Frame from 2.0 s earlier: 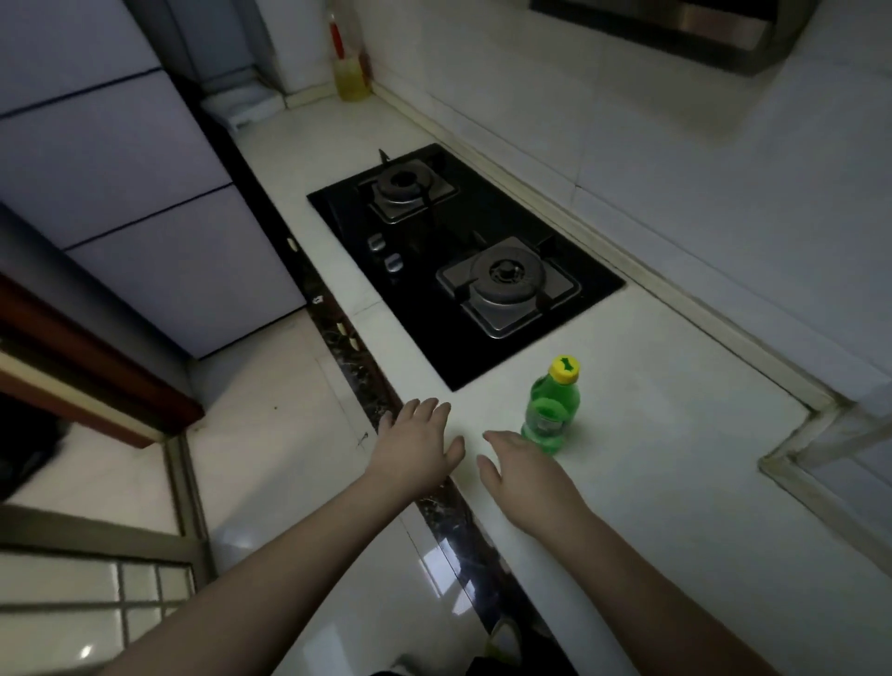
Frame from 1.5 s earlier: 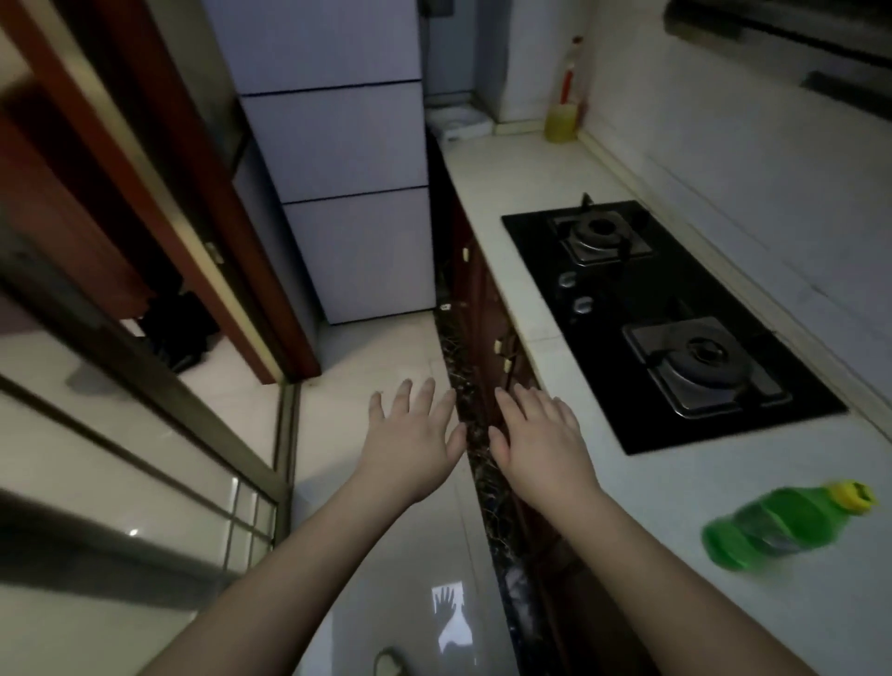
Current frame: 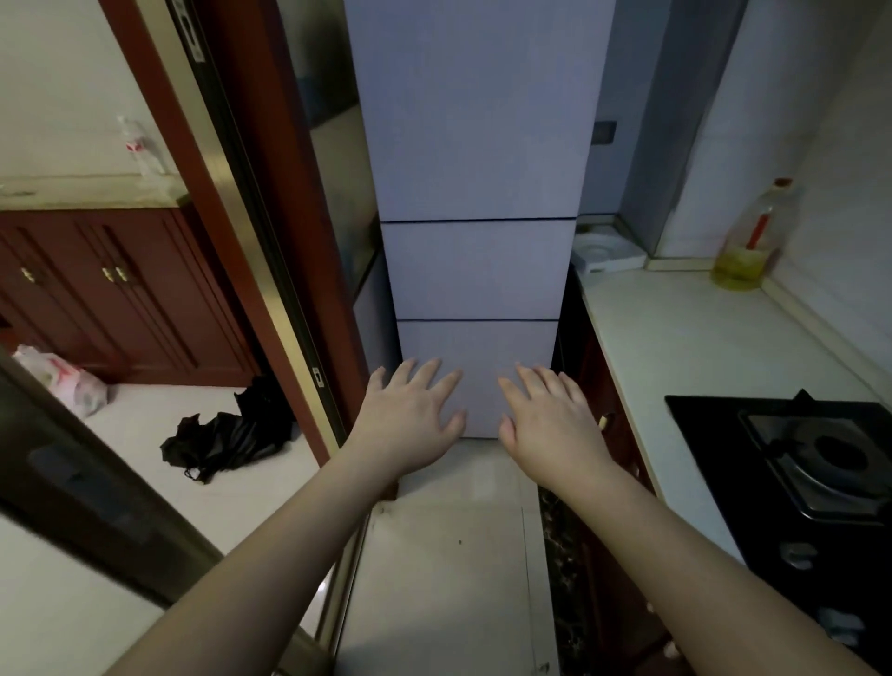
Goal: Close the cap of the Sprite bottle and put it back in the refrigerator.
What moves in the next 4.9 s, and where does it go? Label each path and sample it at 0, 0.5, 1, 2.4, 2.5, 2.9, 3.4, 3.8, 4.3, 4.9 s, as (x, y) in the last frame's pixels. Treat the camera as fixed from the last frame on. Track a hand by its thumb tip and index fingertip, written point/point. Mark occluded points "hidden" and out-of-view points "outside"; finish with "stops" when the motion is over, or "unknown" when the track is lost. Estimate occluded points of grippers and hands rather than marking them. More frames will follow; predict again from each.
white upper refrigerator door: (479, 92) (479, 92) (479, 92) (468, 71) (471, 70) (473, 71) (478, 57) (493, 50) (539, 66) (650, 85)
left hand: (465, 403)/(458, 360) (419, 298)/(413, 272) (403, 232)/(401, 215) (393, 171)/(381, 183) (390, 171)/(381, 182) (387, 180)/(377, 192) (396, 221)/(390, 219) (439, 256)/(433, 247) (528, 290)/(523, 269) (621, 323)/(629, 281)
right hand: (503, 411)/(501, 370) (450, 308)/(452, 283) (429, 230)/(432, 208) (416, 192)/(408, 163) (416, 193)/(408, 165) (409, 195)/(399, 162) (395, 207)/(405, 171) (419, 216)/(457, 173) (523, 236)/(556, 188) (647, 246)/(671, 221)

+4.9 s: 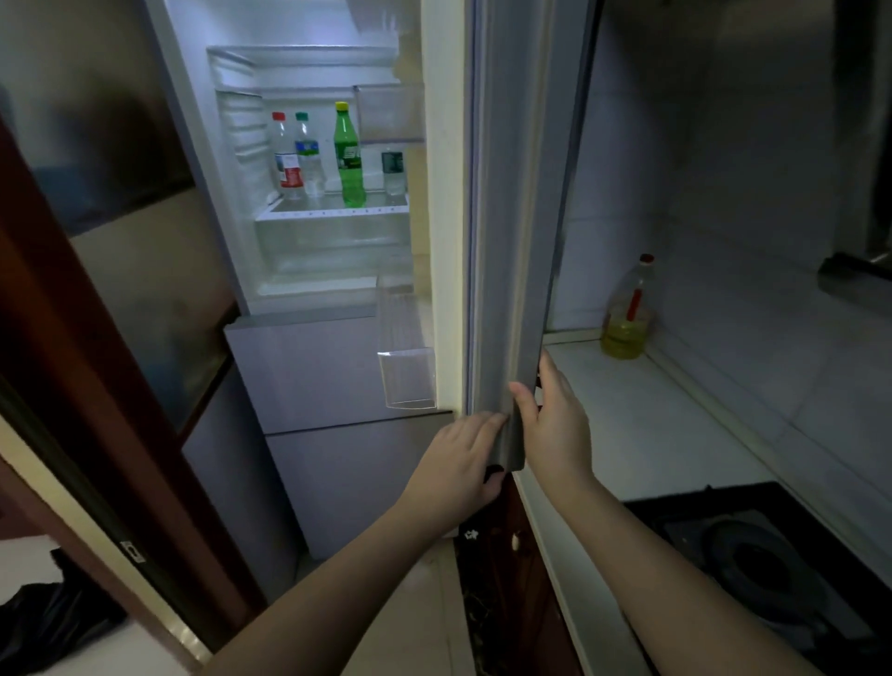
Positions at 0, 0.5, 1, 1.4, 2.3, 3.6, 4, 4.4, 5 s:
white upper refrigerator door: (488, 188) (519, 188) (530, 186) (480, 223) stops
left hand: (502, 477)/(503, 418) (575, 474)/(587, 412) (598, 471)/(613, 422) (627, 501)/(646, 442) outside unknown
right hand: (515, 379)/(539, 343) (599, 363)/(622, 338) (637, 366)/(654, 341) (662, 407)/(691, 385) outside unknown

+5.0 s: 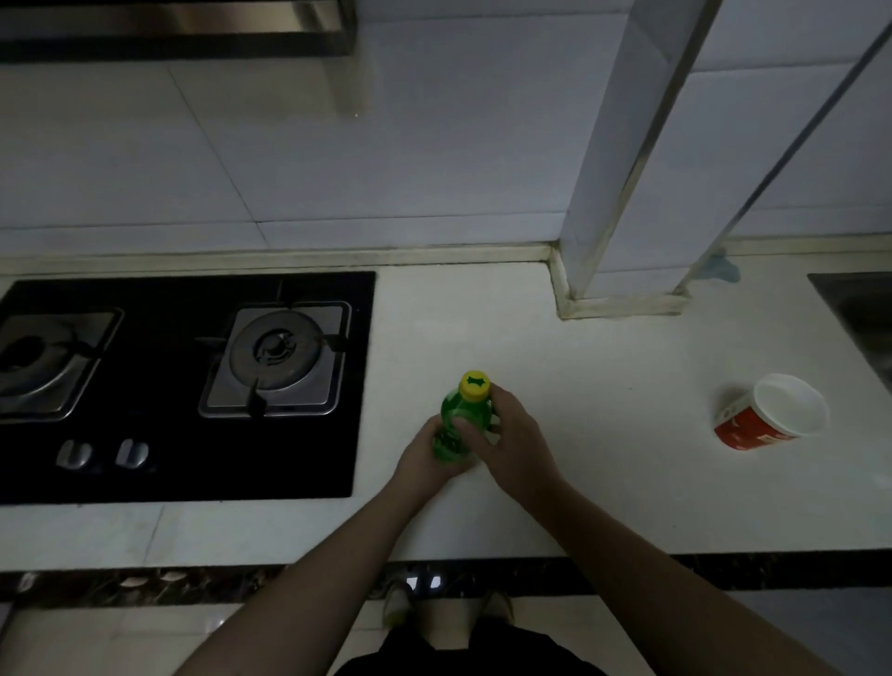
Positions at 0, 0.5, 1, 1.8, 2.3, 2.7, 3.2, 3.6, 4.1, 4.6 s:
green Sprite bottle with yellow cap: (464, 417) (426, 413) (258, 483) outside outside outside hidden hidden hidden hidden
left hand: (473, 459)/(460, 422) (451, 459)/(433, 428) (311, 526)/(281, 500) outside outside outside outside unknown
right hand: (456, 419)/(470, 384) (423, 418)/(424, 377) (210, 514)/(209, 452) outside unknown

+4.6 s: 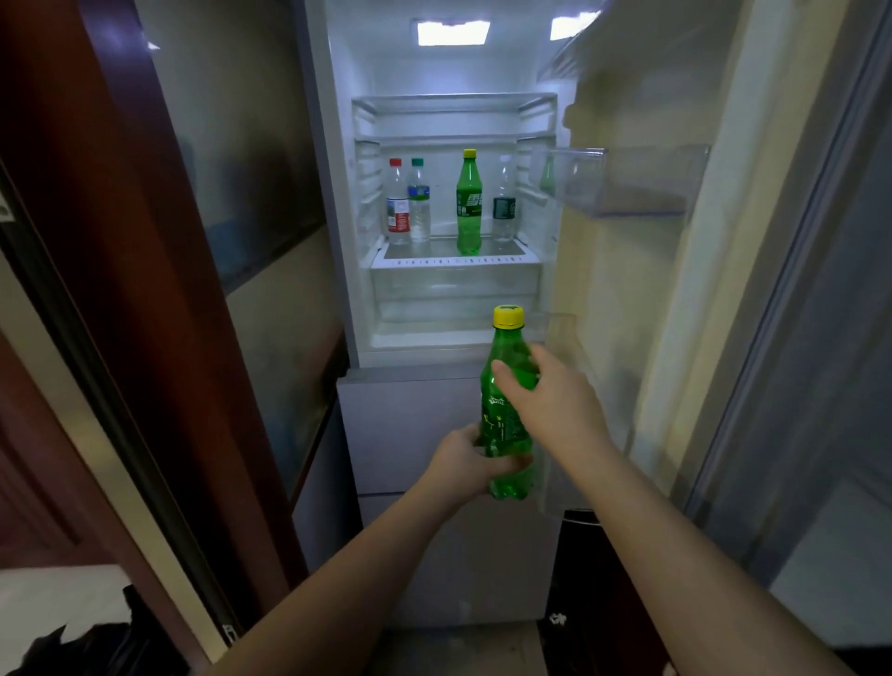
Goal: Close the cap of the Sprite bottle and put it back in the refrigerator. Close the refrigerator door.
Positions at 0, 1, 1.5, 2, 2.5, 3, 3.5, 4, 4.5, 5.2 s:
green Sprite bottle with yellow cap: (509, 406) (464, 307) (432, 271) (428, 223) (429, 207) stops
left hand: (528, 457)/(516, 433) (479, 345)/(469, 334) (449, 302)/(438, 294) (441, 254)/(431, 242) (441, 234)/(431, 225) (439, 229)/(431, 221) (440, 231)/(429, 221) (430, 221)/(421, 213) (425, 262)/(416, 246) (437, 289)/(430, 281)
right hand: (496, 361)/(508, 357) (455, 260)/(463, 261) (421, 229)/(437, 225) (423, 186)/(436, 186) (424, 175)/(434, 176) (421, 174)/(431, 176) (418, 187)/(434, 182) (434, 208)/(447, 205) (444, 256)/(454, 246) (457, 282)/(462, 264)

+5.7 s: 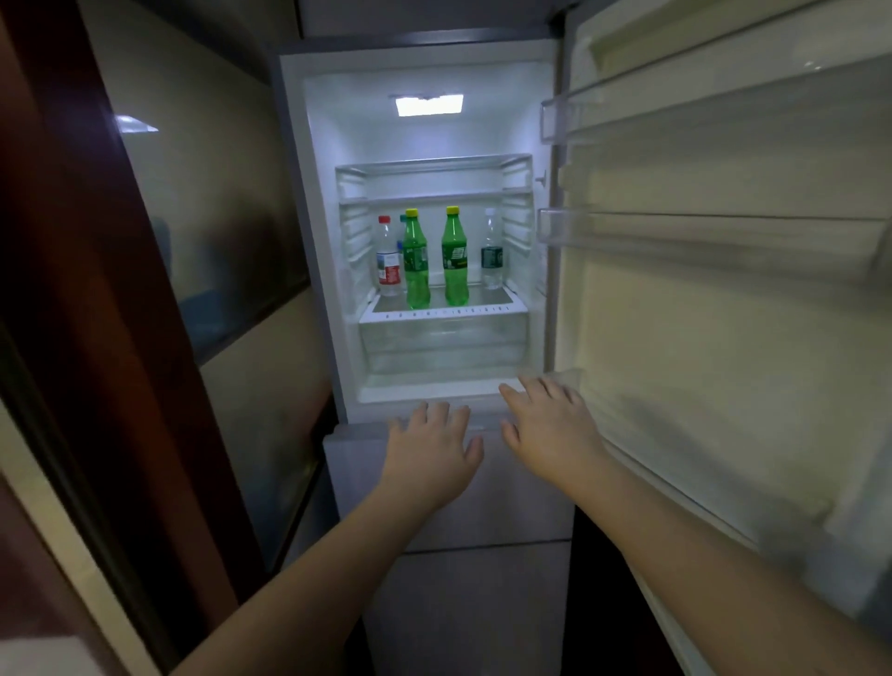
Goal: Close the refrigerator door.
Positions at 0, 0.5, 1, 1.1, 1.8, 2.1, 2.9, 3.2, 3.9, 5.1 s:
white upper refrigerator door: (732, 286) (732, 286) (732, 286) (732, 286) (680, 257) (665, 257) (649, 281) (590, 290) (498, 286) (448, 244)
left hand: (476, 432)/(461, 404) (495, 507)/(477, 456) (571, 600)/(556, 526) (614, 618)/(596, 536) outside outside outside/(876, 552) outside/(737, 555) (498, 570)/(432, 496) (344, 419)/(302, 374)
right hand: (502, 419)/(503, 382) (514, 481)/(519, 429) (622, 584)/(631, 524) (680, 598)/(686, 528) outside outside outside (850, 574)/(861, 502) (516, 543)/(500, 487) (409, 391)/(402, 355)

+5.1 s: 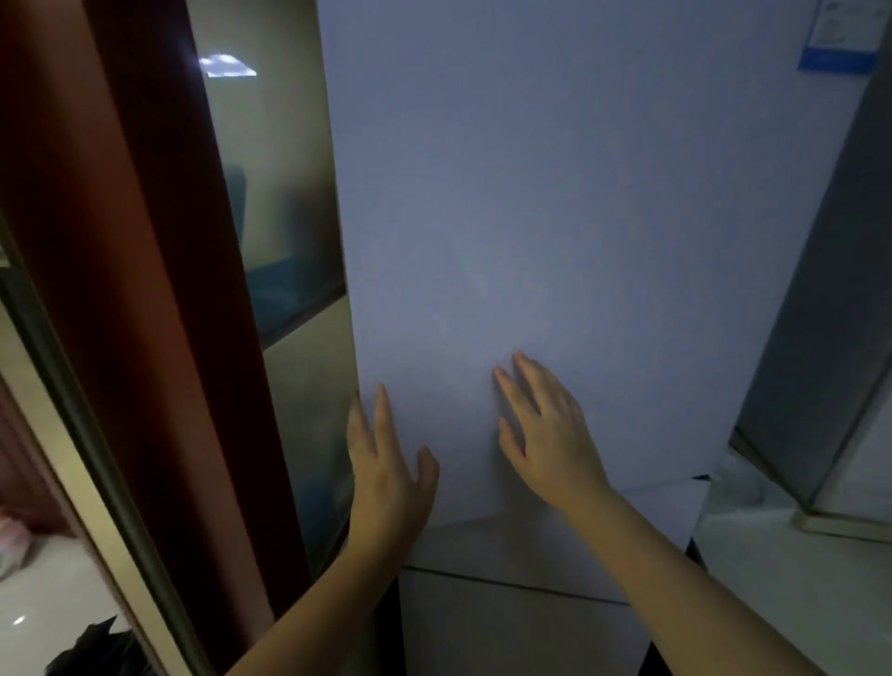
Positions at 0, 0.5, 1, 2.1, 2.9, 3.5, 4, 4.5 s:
left hand: (422, 445)/(378, 383) (483, 414)/(474, 365) (481, 409)/(472, 351) (493, 408)/(484, 366) (449, 652)/(441, 553) outside unknown
right hand: (507, 421)/(504, 372) (521, 389)/(517, 345) (514, 381)/(510, 334) (536, 414)/(534, 374) (501, 663)/(517, 569) outside unknown

